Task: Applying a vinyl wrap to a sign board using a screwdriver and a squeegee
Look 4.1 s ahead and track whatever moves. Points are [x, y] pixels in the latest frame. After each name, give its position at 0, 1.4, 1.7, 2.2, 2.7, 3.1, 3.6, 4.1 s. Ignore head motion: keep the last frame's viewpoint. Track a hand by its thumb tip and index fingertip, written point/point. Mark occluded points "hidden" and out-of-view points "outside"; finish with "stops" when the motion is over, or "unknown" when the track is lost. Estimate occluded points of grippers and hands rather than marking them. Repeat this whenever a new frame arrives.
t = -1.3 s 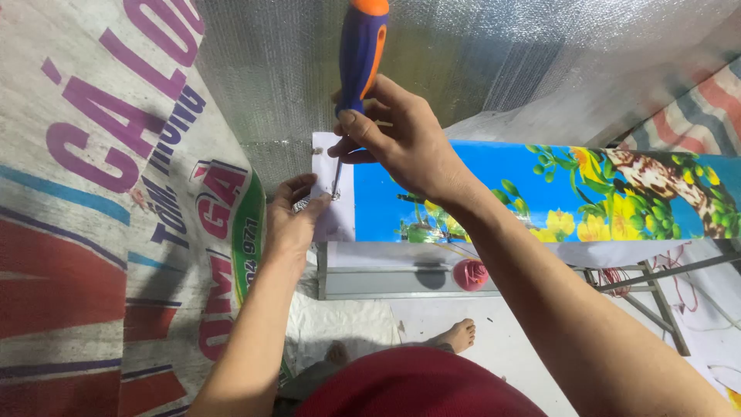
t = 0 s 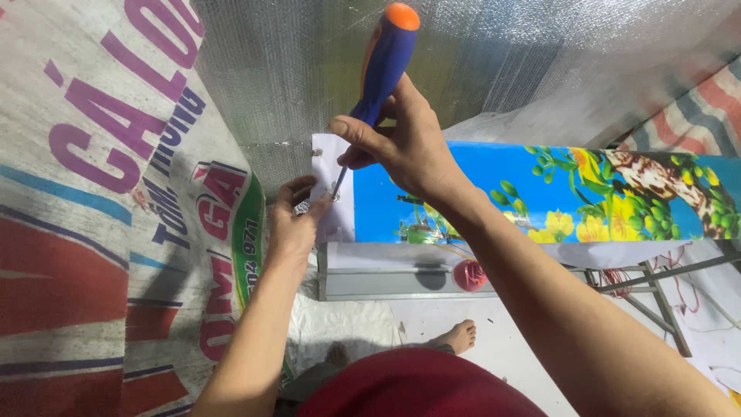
blue and orange screwdriver: [370, 102] [377, 97] [368, 103] [362, 101] [359, 94] [358, 102] stops
right hand: [335, 125]/[366, 101] [346, 118]/[351, 112] [338, 119]/[359, 109] [332, 119]/[357, 101] [340, 117]/[339, 104] [329, 123]/[347, 99] [342, 125]/[341, 109] [330, 134]/[347, 110]

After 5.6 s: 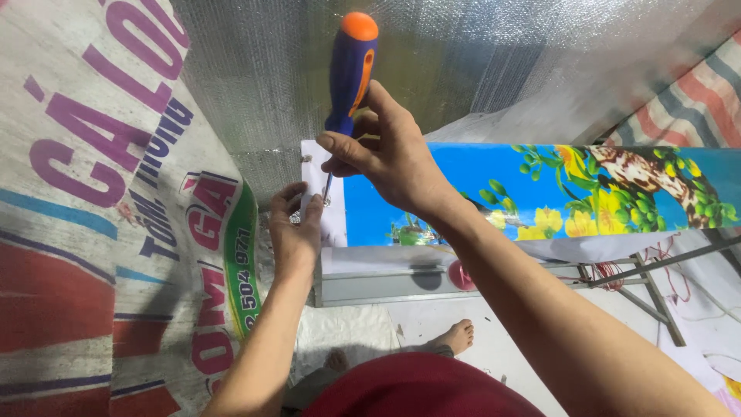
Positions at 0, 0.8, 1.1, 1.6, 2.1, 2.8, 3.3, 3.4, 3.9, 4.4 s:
blue and orange screwdriver: [343, 111] [349, 110] [376, 104] [450, 190] [449, 202] stops
left hand: [317, 199]/[305, 184] [314, 201]/[304, 185] [315, 200]/[306, 185] [332, 205]/[317, 199] [330, 203]/[324, 204] [326, 205]/[324, 203] [324, 198]/[319, 203] stops
right hand: [322, 139]/[338, 114] [334, 133]/[325, 120] [352, 116]/[369, 113] [428, 193]/[445, 188] [432, 203]/[446, 198] stops

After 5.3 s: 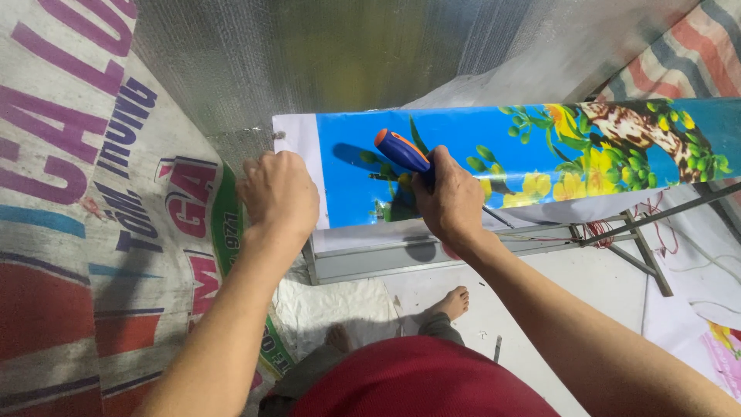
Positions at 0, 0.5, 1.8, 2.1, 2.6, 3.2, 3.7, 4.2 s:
left hand: [303, 175]/[290, 180] [297, 187]/[287, 178] [296, 175]/[284, 179] [292, 182]/[287, 186] [298, 183]/[295, 183] [300, 188]/[294, 195] [296, 173]/[288, 180] [296, 184]/[295, 179]

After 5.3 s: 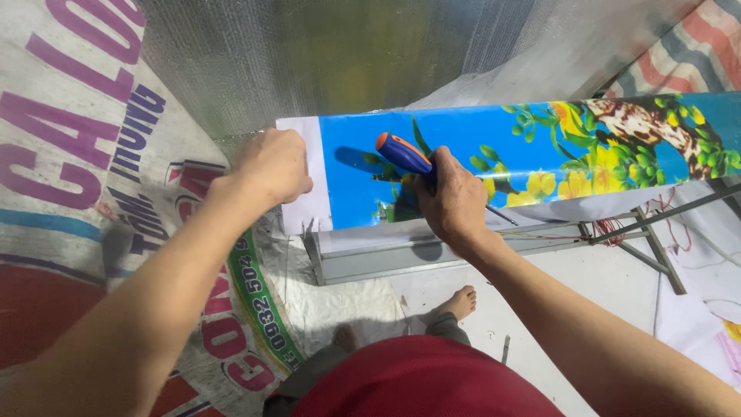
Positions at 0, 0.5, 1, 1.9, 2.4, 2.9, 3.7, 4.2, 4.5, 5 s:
blue and orange screwdriver: [437, 175] [436, 174] [436, 173] [437, 174] [437, 174] [437, 174] [453, 171] [602, 173] [588, 189] [692, 141]
sign board with blue floral vinyl: [586, 148] [586, 148] [586, 148] [586, 148] [586, 148] [586, 148] [586, 148] [587, 144] [596, 132] [586, 138]
left hand: [298, 184]/[297, 188] [303, 174]/[302, 177] [295, 182]/[294, 186] [296, 181]/[300, 191] [305, 186]/[305, 184] [308, 186]/[307, 183] [382, 193]/[360, 153] [406, 147]/[378, 141] [512, 115]/[492, 91] [537, 106]/[502, 115]
right hand: [419, 179]/[432, 169] [419, 179]/[431, 168] [420, 179]/[432, 167] [419, 178]/[431, 168] [421, 178]/[431, 168] [421, 178]/[430, 167] [434, 174]/[445, 168] [580, 168]/[578, 168] [567, 187]/[571, 176] [673, 133]/[677, 130]

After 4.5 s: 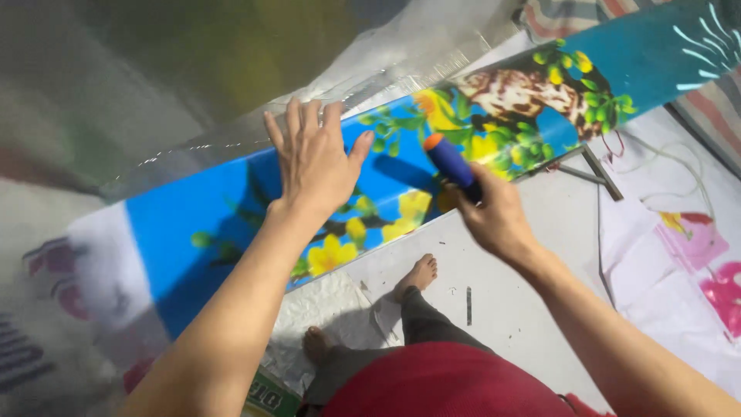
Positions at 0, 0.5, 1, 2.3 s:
blue and orange screwdriver: [475, 190] [574, 106] [585, 51] [588, 65]
sign board with blue floral vinyl: [457, 141] [459, 136] [471, 133] [464, 122]
left hand: [368, 135]/[340, 109] [403, 105]/[371, 120] [407, 92]/[372, 98] [464, 97]/[438, 110]
right hand: [453, 192]/[457, 178] [554, 99]/[559, 95] [572, 57]/[561, 22] [558, 80]/[552, 77]

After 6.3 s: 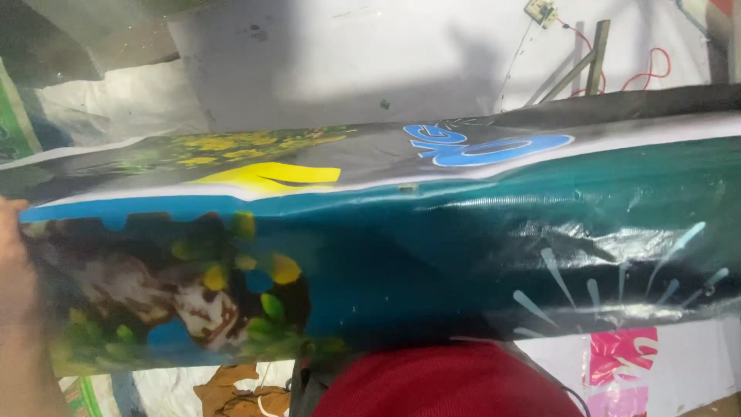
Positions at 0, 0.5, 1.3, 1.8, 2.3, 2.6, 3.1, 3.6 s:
blue and orange screwdriver: hidden hidden [706, 310] [672, 265] [656, 278] [650, 280] [656, 280] [671, 287]
sign board with blue floral vinyl: [232, 255] [192, 260] [183, 261] [191, 223] [302, 234] [332, 232] [374, 255] [315, 254]
left hand: [15, 206]/[32, 211] outside/[42, 191] [7, 135]/[25, 155] [548, 268]/[567, 260] [700, 246]/[709, 244] [695, 241]/[714, 238] [697, 232]/[711, 227] [705, 210]/[665, 197]

